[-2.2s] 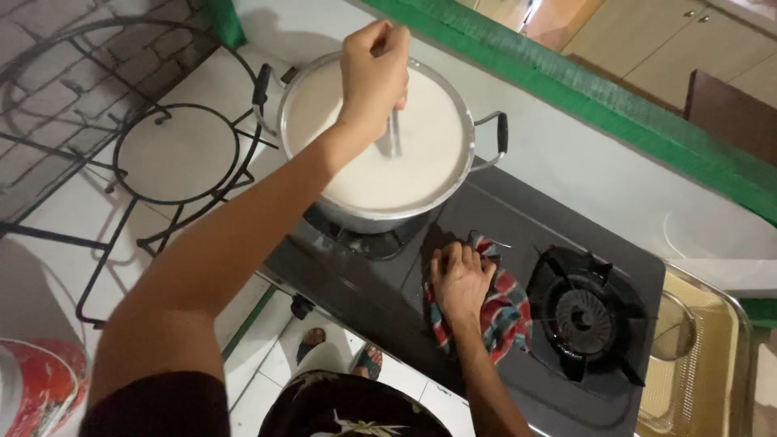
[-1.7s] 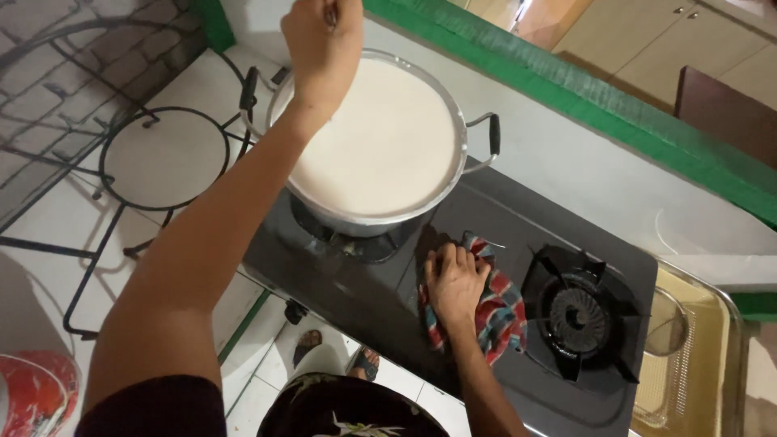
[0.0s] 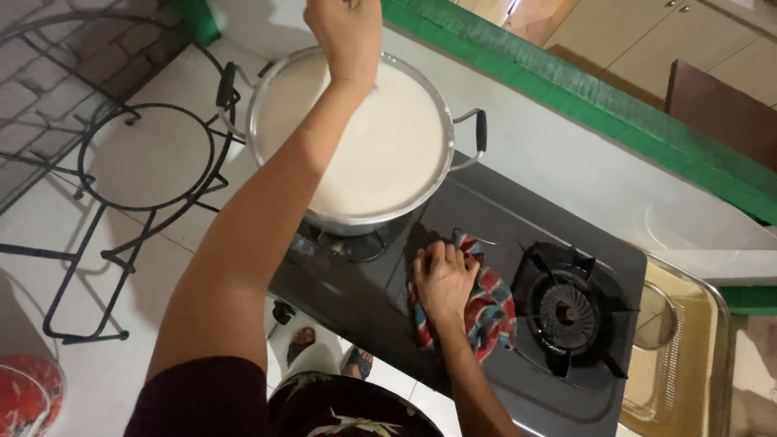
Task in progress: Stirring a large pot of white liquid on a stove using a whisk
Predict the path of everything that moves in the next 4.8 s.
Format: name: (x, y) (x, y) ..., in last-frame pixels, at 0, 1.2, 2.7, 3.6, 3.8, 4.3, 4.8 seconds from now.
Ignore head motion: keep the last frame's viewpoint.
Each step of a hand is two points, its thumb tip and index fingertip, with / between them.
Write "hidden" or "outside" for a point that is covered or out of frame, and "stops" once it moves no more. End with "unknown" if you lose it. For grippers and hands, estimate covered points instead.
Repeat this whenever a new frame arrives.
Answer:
metal whisk: (368, 83) (316, 2) (346, 82) (260, 17) (294, 9) (292, 89) (316, 143)
left hand: outside/(349, 8) outside outside/(309, 5) outside/(252, 30) outside/(285, 12) outside/(279, 19) (347, 55)/(331, 78)

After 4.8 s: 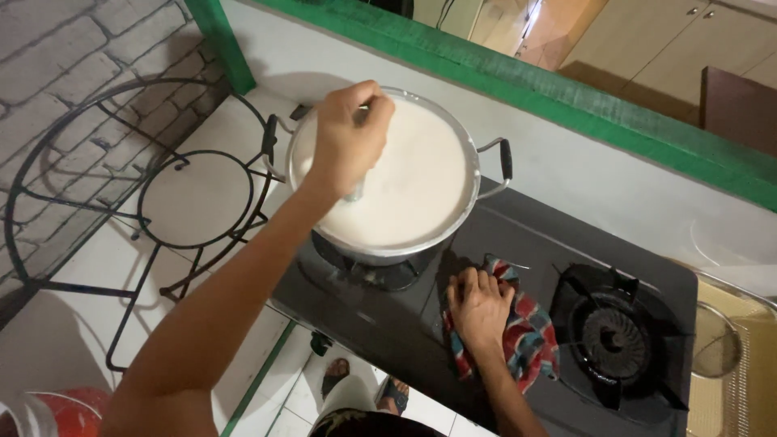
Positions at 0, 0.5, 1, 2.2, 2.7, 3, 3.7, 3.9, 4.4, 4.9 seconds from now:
metal whisk: (356, 185) (421, 159) (371, 65) (415, 139) (441, 154) (422, 76) (395, 139) (402, 142) (422, 149) (393, 86)
left hand: (381, 105)/(368, 126) (429, 69)/(411, 99) (379, 43)/(378, 70) (438, 128)/(417, 149) (461, 65)/(433, 94) (440, 48)/(418, 77) (411, 122)/(394, 143) (423, 133)/(400, 153) (427, 68)/(410, 94) (410, 62)/(382, 84)

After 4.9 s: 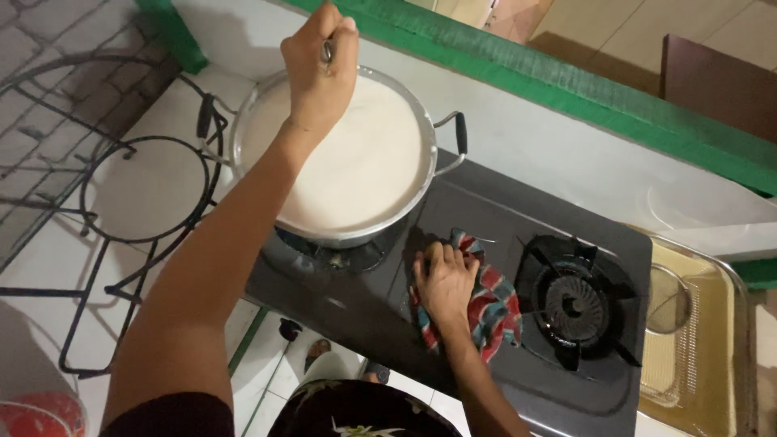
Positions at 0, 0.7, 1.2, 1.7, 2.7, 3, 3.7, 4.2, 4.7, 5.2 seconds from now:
metal whisk: (328, 52) (307, 102) (363, 158) (361, 48) (317, 167) (357, 159) (371, 58) (319, 87) (367, 120) (380, 123)
left hand: (344, 25)/(315, 51) (326, 87)/(305, 114) (400, 73)/(373, 101) (382, 18)/(358, 54) (363, 95)/(334, 114) (398, 74)/(368, 98) (391, 36)/(372, 60) (334, 76)/(308, 92) (397, 117)/(366, 132) (387, 48)/(364, 73)

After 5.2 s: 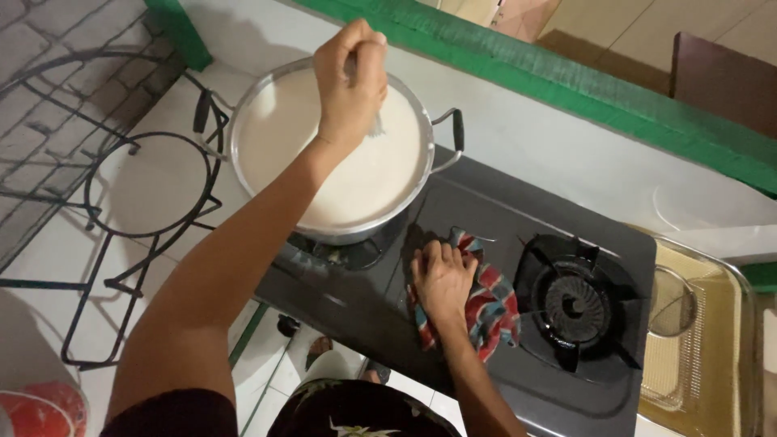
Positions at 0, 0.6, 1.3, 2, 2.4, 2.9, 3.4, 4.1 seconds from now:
metal whisk: (373, 119) (310, 59) (372, 156) (341, 59) (297, 96) (345, 166) (383, 110) (291, 144)
left hand: (379, 43)/(356, 69) (328, 39)/(309, 68) (413, 74)/(381, 98) (367, 41)/(345, 64) (333, 77)/(297, 107) (386, 86)/(353, 117) (400, 18)/(370, 51) (313, 50)/(289, 87)

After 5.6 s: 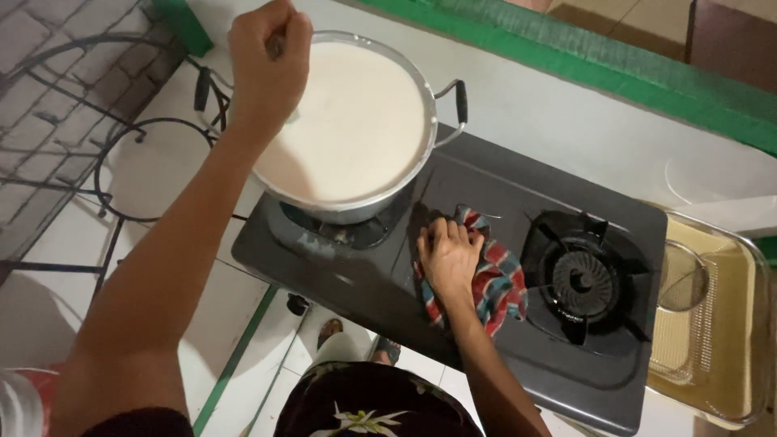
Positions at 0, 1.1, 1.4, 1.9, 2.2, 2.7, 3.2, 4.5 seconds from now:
metal whisk: (291, 109) (355, 72) (305, 78) (265, 117) (312, 143) (361, 80) (281, 90) (370, 35)
left hand: (299, 14)/(279, 55) outside/(334, 21) outside/(288, 26) (261, 24)/(237, 67) (337, 59)/(318, 87) outside/(349, 15) outside/(242, 45) (395, 1)/(367, 38)

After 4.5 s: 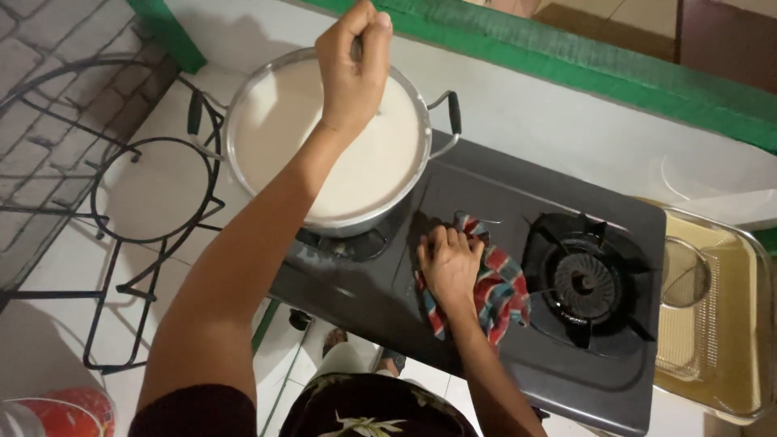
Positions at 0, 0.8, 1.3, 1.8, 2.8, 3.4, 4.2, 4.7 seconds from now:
metal whisk: (358, 51) (280, 157) (347, 123) (325, 84) (298, 152) (364, 94) (279, 121) (317, 162)
left hand: (381, 17)/(356, 54) (295, 68)/(278, 107) (333, 18)/(316, 65) outside/(292, 30) (320, 57)/(287, 104) outside/(336, 44) (268, 26)/(259, 84) (351, 75)/(321, 108)

